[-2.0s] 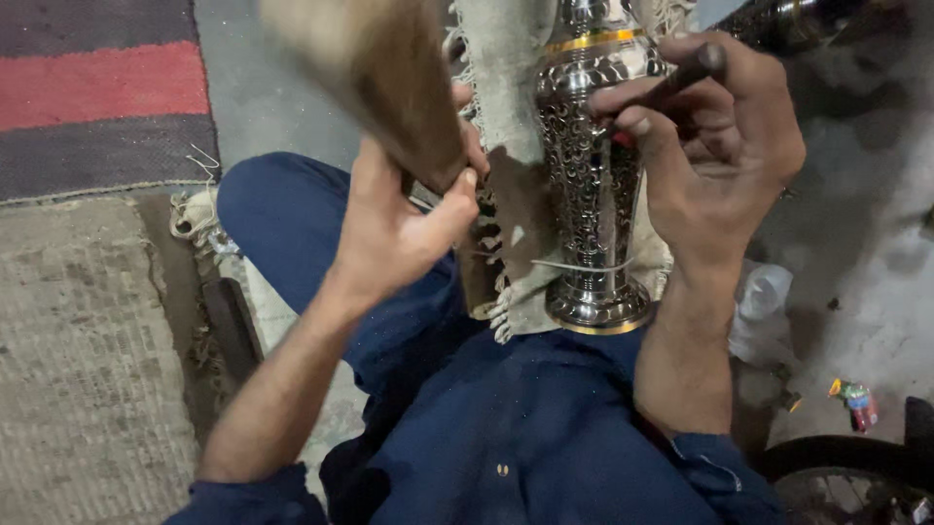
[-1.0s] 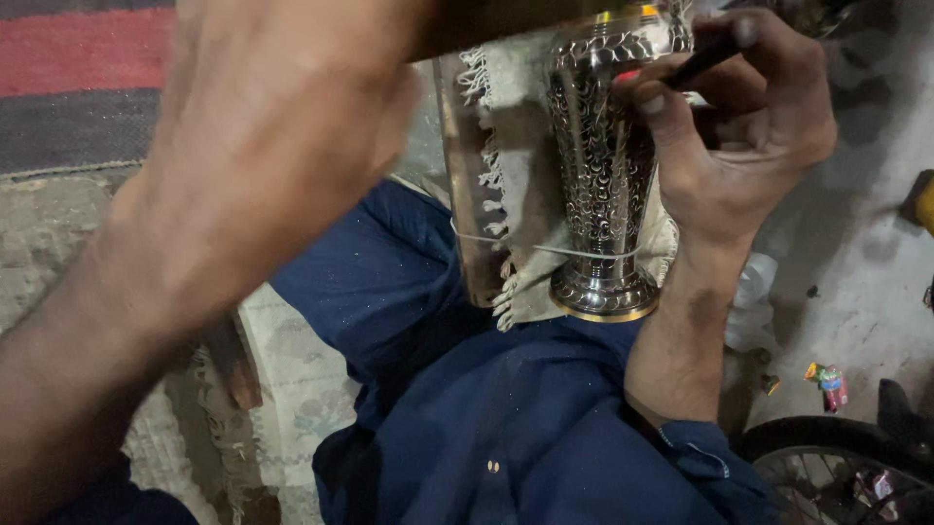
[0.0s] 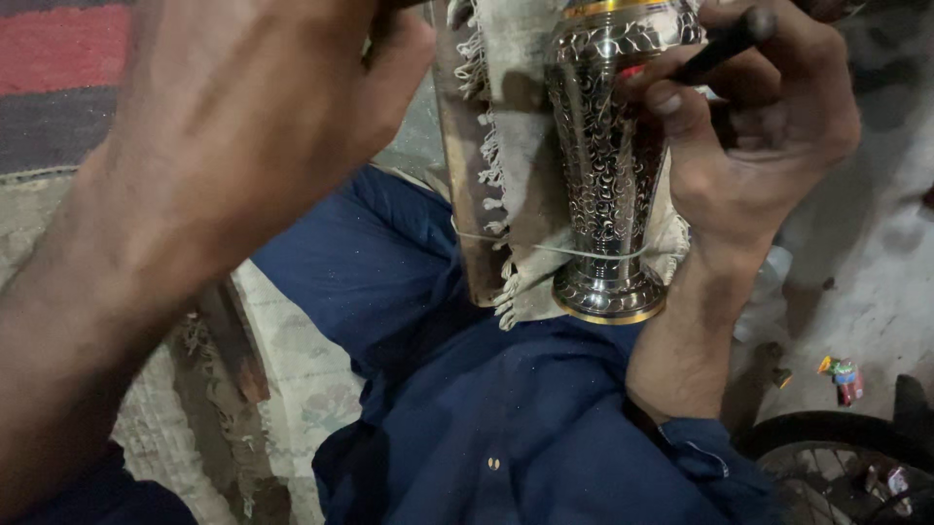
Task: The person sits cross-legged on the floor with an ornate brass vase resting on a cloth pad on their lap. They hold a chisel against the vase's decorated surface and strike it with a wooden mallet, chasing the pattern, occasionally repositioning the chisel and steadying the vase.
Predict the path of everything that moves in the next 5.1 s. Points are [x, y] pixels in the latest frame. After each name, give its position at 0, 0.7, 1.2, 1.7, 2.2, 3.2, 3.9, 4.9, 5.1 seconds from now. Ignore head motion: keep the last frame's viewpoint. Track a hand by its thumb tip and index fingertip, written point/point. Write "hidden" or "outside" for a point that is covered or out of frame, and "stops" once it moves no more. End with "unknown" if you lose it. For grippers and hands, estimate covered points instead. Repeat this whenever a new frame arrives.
wooden mallet stick: outside outside outside [425, 162] [466, 183] [466, 183] [398, 165] [373, 155] [415, 71]
dark metal chisel: [712, 55] [724, 43] [751, 1] outside hidden hidden [793, 62] [738, 77] [736, 82]
engraved metal vase with gold bands: [611, 143] [611, 143] [611, 143] [611, 143] [599, 125] [614, 135] stops
left hand: outside/[379, 13] outside [294, 46]/outside [410, 221]/[411, 142] [675, 321]/[715, 313] [640, 182]/[647, 145] [403, 210]/[365, 168] [479, 184]/[451, 135] [457, 190]/[429, 101]
right hand: [670, 72]/[728, 28] [664, 67]/[743, 4] [772, 25]/outside outside [757, 169]/[753, 187] [743, 157]/[750, 149] [775, 82]/[788, 46] [702, 92]/[743, 50] [685, 93]/[726, 64]

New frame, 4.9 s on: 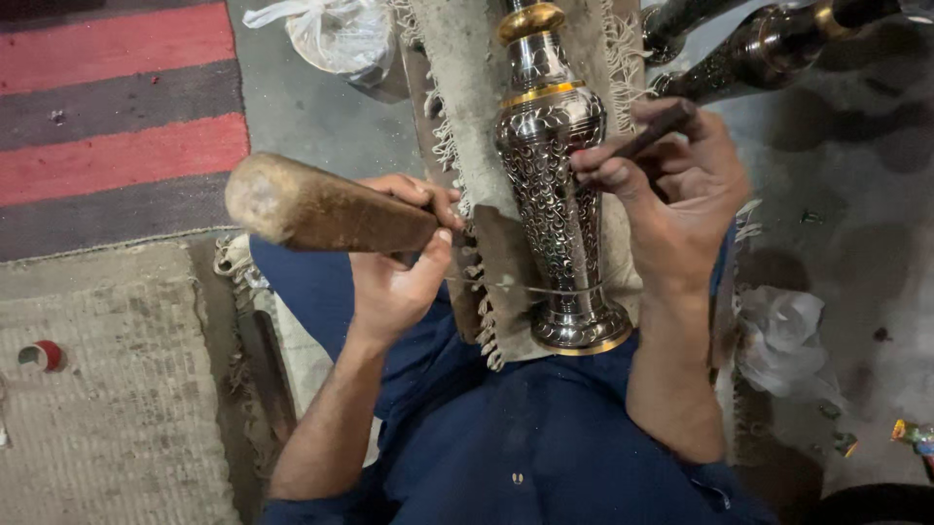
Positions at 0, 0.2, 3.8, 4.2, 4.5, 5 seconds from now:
wooden mallet stick: [339, 213] [369, 156] [535, 84] [592, 86] [517, 63] [564, 48]
dark metal chisel: [639, 141] [636, 145] [632, 146] [631, 149] [663, 128] [635, 141]
left hand: [446, 234]/[416, 198] [429, 240]/[400, 174] [368, 79]/[388, 65] [409, 101]/[414, 62] [360, 93]/[365, 38] [407, 116]/[436, 7]
right hand: [611, 154]/[642, 122] [598, 156]/[625, 133] [598, 158]/[641, 124] [593, 160]/[634, 135] [617, 134]/[652, 111] [601, 151]/[652, 121]

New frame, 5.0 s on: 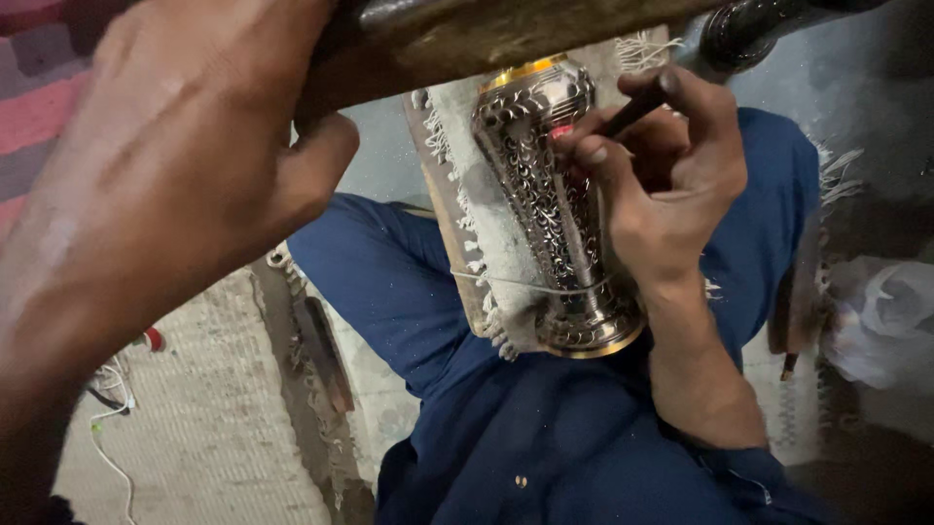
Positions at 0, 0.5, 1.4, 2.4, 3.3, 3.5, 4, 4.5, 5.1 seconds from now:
wooden mallet stick: [452, 41] [502, 37] [418, 20] outside outside [420, 14] [388, 247] [411, 222] [385, 195]
dark metal chisel: [632, 111] [635, 113] [627, 114] [613, 115] [617, 108] [672, 78] [584, 100] [543, 102] [538, 95]
left hand: [332, 130]/[327, 9] [316, 46]/[345, 15] [321, 45]/[349, 16] [326, 9]/outside outside [272, 64]/outside [427, 286]/[399, 249] [434, 300]/[390, 244] [364, 257]/[315, 198]
right hand: [594, 127]/[649, 85] [593, 126]/[629, 91] [590, 126]/[636, 94] [582, 137]/[627, 83] [584, 133]/[625, 87] [635, 113]/[664, 64] [585, 130]/[571, 78] [544, 134]/[528, 83] [542, 130]/[521, 71]

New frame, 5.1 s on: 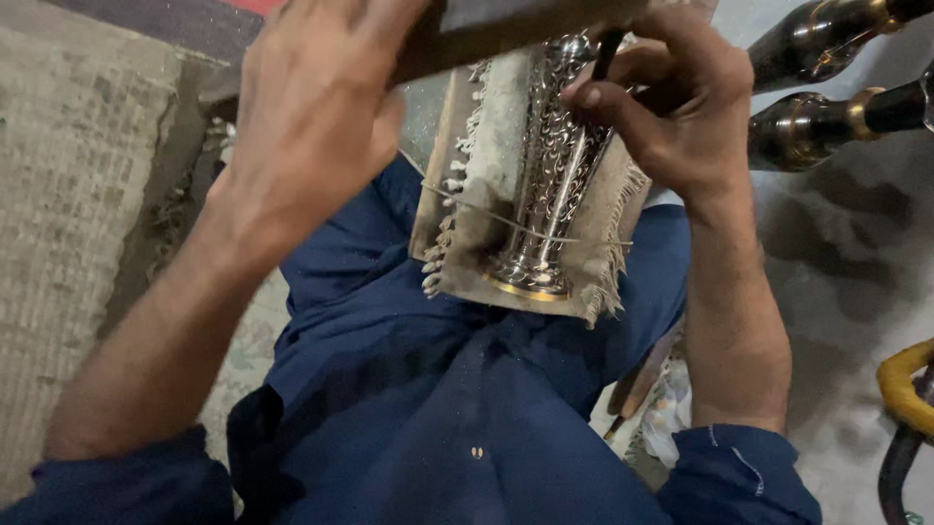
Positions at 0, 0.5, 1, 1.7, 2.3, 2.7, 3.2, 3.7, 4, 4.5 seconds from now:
wooden mallet stick: [467, 32] [419, 38] [455, 40] [423, 37] [477, 15] [459, 14] [302, 20] [413, 42] [484, 13] [390, 4]
dark metal chisel: [606, 55] [609, 55] [608, 64] [607, 68] [612, 64] [598, 67] [717, 24] [613, 32] [606, 38] [611, 18]
left hand: [398, 86]/outside [372, 61]/[409, 3] [373, 58]/[398, 30] [384, 53]/[379, 52] [377, 47]/outside [380, 33]/outside [402, 111]/[369, 14] [408, 123]/[390, 39] [393, 64]/outside [372, 55]/outside
right hand: [588, 89]/[609, 24] [593, 86]/[611, 35] [598, 95]/[613, 41] [599, 100]/[610, 56] [596, 93]/[618, 43] [590, 98]/[603, 48] [700, 46]/outside [610, 62]/[608, 16] [611, 72]/[608, 22] [604, 55]/[616, 11]

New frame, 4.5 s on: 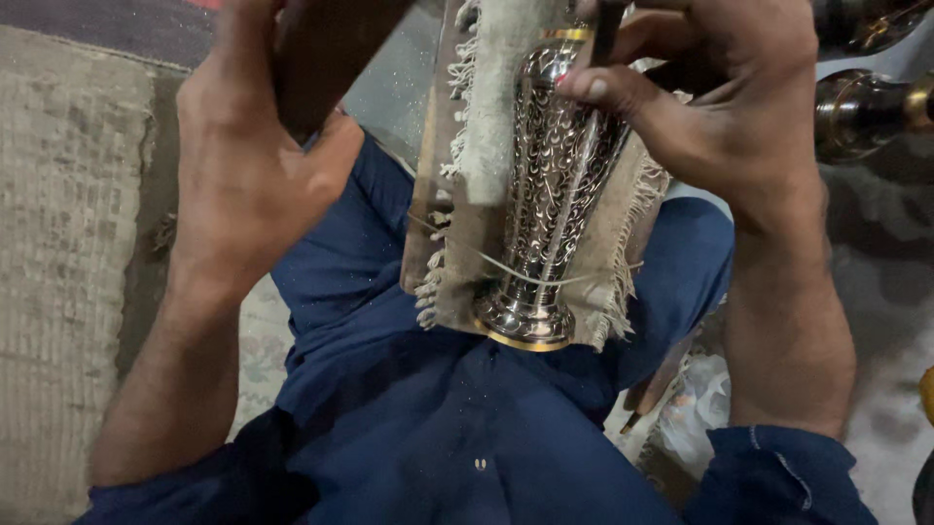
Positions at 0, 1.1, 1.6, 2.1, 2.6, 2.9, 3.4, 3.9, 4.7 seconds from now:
wooden mallet stick: [333, 51] [402, 26] [285, 28] [420, 26] [346, 45] [290, 1] [286, 23] [357, 6] [399, 2]
dark metal chisel: [604, 35] [604, 38] [601, 41] [599, 49] [621, 34] [622, 39] stops
left hand: [324, 105]/[292, 3] [321, 76]/[315, 11] [301, 78]/[316, 4] [298, 71]/outside [385, 102]/[365, 28] [316, 50]/outside [283, 55]/[297, 17] [277, 54]/[284, 34] [268, 39]/[272, 21]
right hand: [598, 78]/[609, 28] [603, 86]/[613, 51] [593, 90]/[598, 40] [594, 89]/[604, 38] [624, 66]/[637, 42] [606, 82]/[624, 20] [606, 69]/[643, 39] [604, 69]/[633, 55] [612, 78]/[628, 36]

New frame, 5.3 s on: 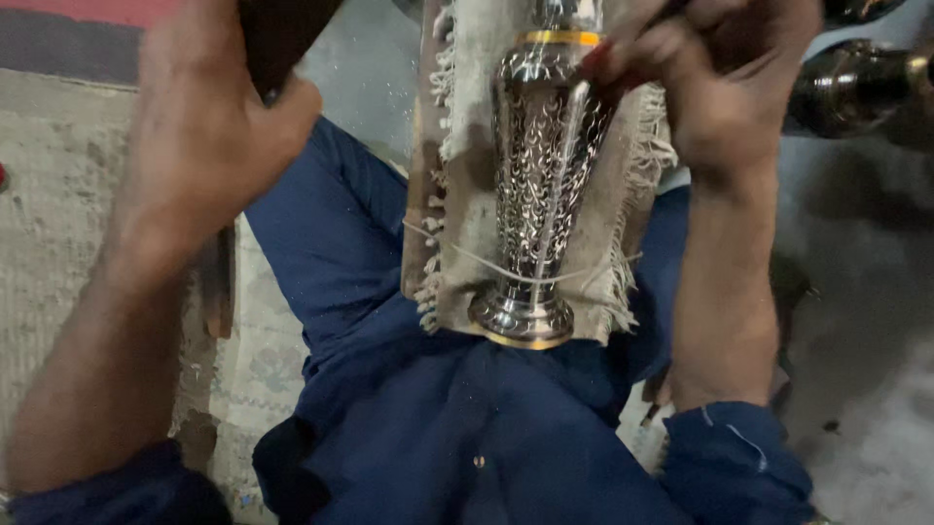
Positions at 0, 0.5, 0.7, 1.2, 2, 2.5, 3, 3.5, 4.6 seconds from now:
wooden mallet stick: [289, 36] [401, 135] [371, 151] [371, 151] [390, 60] outside hidden hidden hidden
dark metal chisel: [654, 22] [791, 0] [733, 88] [758, 216] [606, 53] [605, 73] [626, 66] [605, 62] hidden
engraved metal vase with gold bands: [546, 163] [546, 163] [542, 160] [538, 174] [523, 169] stops
left hand: [289, 93]/[273, 15] [386, 169]/[391, 98] [502, 288]/[528, 268] [556, 351]/[563, 365] [348, 158]/[341, 80] [283, 8]/outside unknown
right hand: [656, 43]/outside [705, 21]/[745, 7] [719, 83]/[736, 76] [743, 203]/[768, 186] [572, 63]/[612, 21] [587, 85]/[618, 59] [606, 92]/[667, 27] [579, 72]/[622, 27] [580, 72]/[603, 33]

